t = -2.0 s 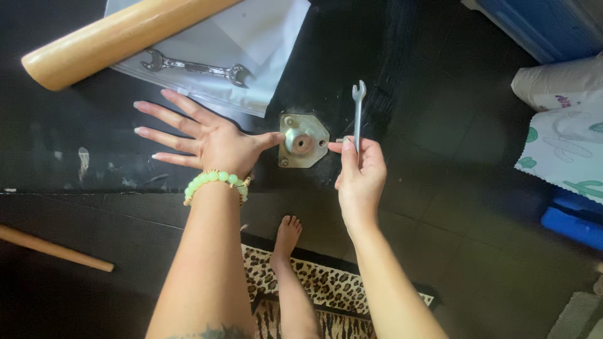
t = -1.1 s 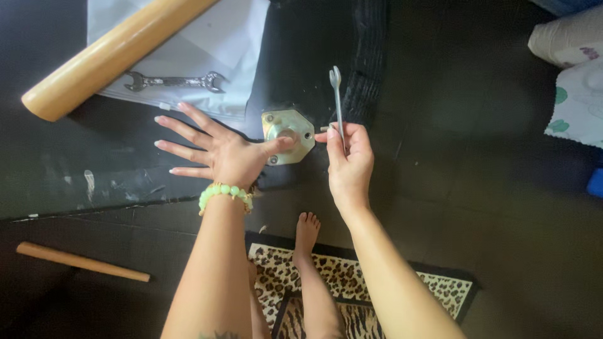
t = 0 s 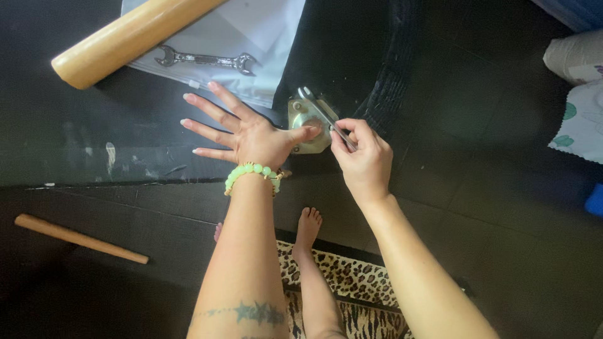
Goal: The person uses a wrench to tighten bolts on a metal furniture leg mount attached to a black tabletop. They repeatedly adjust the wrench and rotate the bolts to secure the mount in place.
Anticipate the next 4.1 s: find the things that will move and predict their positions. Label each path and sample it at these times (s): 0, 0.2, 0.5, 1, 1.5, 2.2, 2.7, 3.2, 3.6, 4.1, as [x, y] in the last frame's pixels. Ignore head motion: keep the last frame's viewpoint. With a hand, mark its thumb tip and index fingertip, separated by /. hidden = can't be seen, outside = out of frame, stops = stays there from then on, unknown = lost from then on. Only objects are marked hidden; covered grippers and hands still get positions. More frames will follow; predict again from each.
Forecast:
silver combination wrench: [329, 121] [330, 120] [330, 119] [330, 117] [327, 115] [324, 123] [361, 137] [360, 149] [353, 137] [332, 135]
right hand: [334, 133]/[340, 126] [334, 133]/[340, 126] [332, 132]/[339, 126] [332, 129]/[339, 127] [330, 128]/[341, 128] [331, 131]/[335, 124] [366, 155]/[369, 139] [364, 160]/[362, 138] [362, 150]/[353, 136] [356, 145]/[354, 141]

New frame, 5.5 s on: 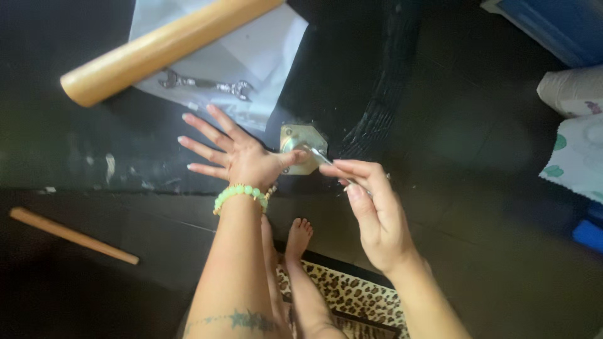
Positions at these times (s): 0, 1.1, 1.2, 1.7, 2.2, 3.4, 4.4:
silver combination wrench: [337, 168] [337, 165] [338, 165] [340, 175] [341, 175] [352, 175] [340, 178]
right hand: [351, 188]/[340, 164] [333, 176]/[333, 155] [336, 172]/[332, 154] [346, 190]/[345, 182] [358, 199]/[335, 176] [362, 189]/[356, 177] [347, 189]/[345, 172]

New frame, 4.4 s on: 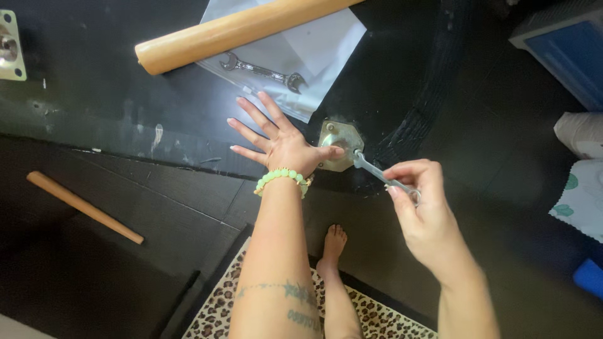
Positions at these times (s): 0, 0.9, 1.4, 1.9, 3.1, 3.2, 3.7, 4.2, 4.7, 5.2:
silver combination wrench: [385, 177] [395, 190] [384, 183] [386, 179] [401, 163] [404, 154] [436, 167] [389, 187] [386, 177] [357, 160]
right hand: [391, 188]/[392, 172] [425, 208]/[420, 196] [413, 199]/[406, 189] [420, 195]/[412, 186] [432, 163]/[424, 151] [434, 145]/[428, 131] [457, 197]/[453, 175] [401, 207]/[393, 181] [401, 193]/[389, 172] [376, 186]/[374, 183]

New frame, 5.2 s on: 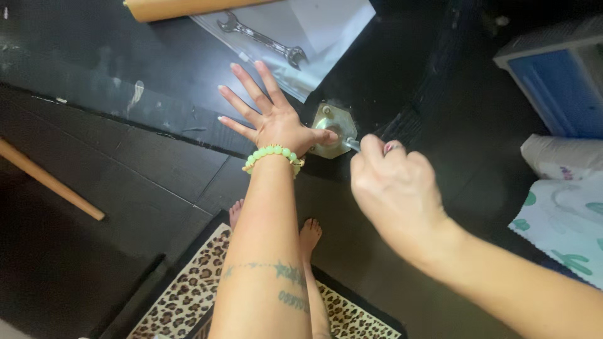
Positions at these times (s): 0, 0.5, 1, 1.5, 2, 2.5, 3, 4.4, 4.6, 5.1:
silver combination wrench: [358, 147] [357, 158] [375, 151] [352, 145] [363, 152] [364, 155] [378, 154] [354, 139] [376, 133] [374, 153]
right hand: [374, 176]/[373, 172] [380, 197]/[359, 162] [391, 161]/[393, 161] [379, 159]/[368, 156] [389, 170]/[374, 153] [388, 171]/[362, 148] [390, 163]/[391, 155] [387, 153]/[362, 136] [412, 134]/[389, 114] [386, 165]/[396, 165]

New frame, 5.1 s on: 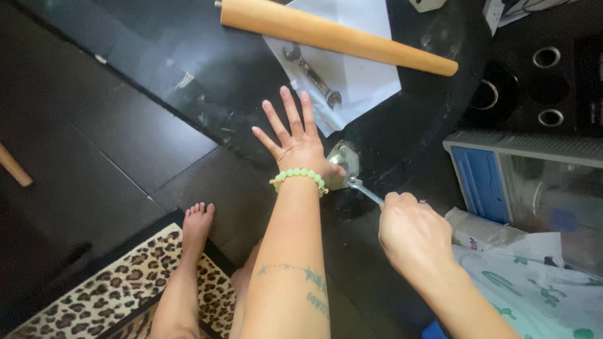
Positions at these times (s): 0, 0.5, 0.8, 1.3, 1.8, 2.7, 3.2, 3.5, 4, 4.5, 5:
silver combination wrench: [379, 200] [372, 196] [384, 195] [373, 189] [375, 196] [394, 190] [393, 198] [392, 203] [368, 199] [356, 216] [379, 212]
small silver bolt: [351, 180] [355, 177] [359, 177] [358, 177] [356, 178] [357, 172] [373, 172] [383, 172] [382, 177] [358, 176] [371, 178]
left hand: [345, 175]/[297, 93] [346, 175]/[297, 92] [348, 175]/[298, 92] [347, 176]/[299, 96] [347, 176]/[297, 95] [346, 172]/[297, 89] [345, 171]/[299, 81] stops
right hand: [386, 212]/[394, 215] [388, 216]/[386, 214] [391, 207]/[398, 208] [393, 207]/[390, 194] [390, 221]/[383, 199] [423, 191]/[422, 185] [397, 193]/[382, 188] [393, 212]/[388, 198] [347, 215]/[350, 209] [352, 244]/[358, 217] [385, 232]/[387, 223]

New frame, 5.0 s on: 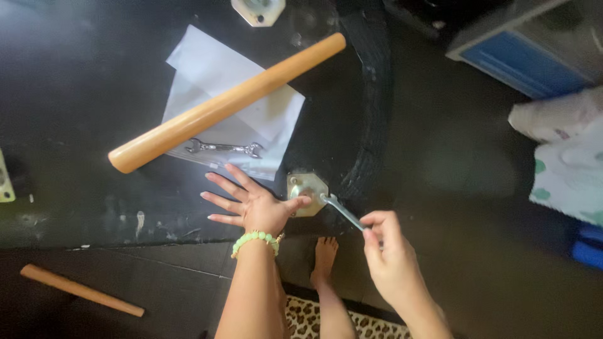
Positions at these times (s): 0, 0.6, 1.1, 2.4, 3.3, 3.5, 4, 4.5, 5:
silver combination wrench: [352, 218] [360, 177] hidden [358, 191] [368, 196] [365, 195] [360, 191] [361, 183] [345, 202]
small silver bolt: [323, 197] [338, 190] hidden [327, 193] [331, 189] [332, 188] [328, 188] stops
right hand: [366, 233]/[367, 223] [369, 174]/[360, 170] [340, 151]/[328, 151] [352, 195]/[355, 179] [389, 195]/[380, 191] [382, 195]/[374, 190] [374, 187]/[369, 183] [374, 161]/[371, 154] [332, 205]/[334, 187]

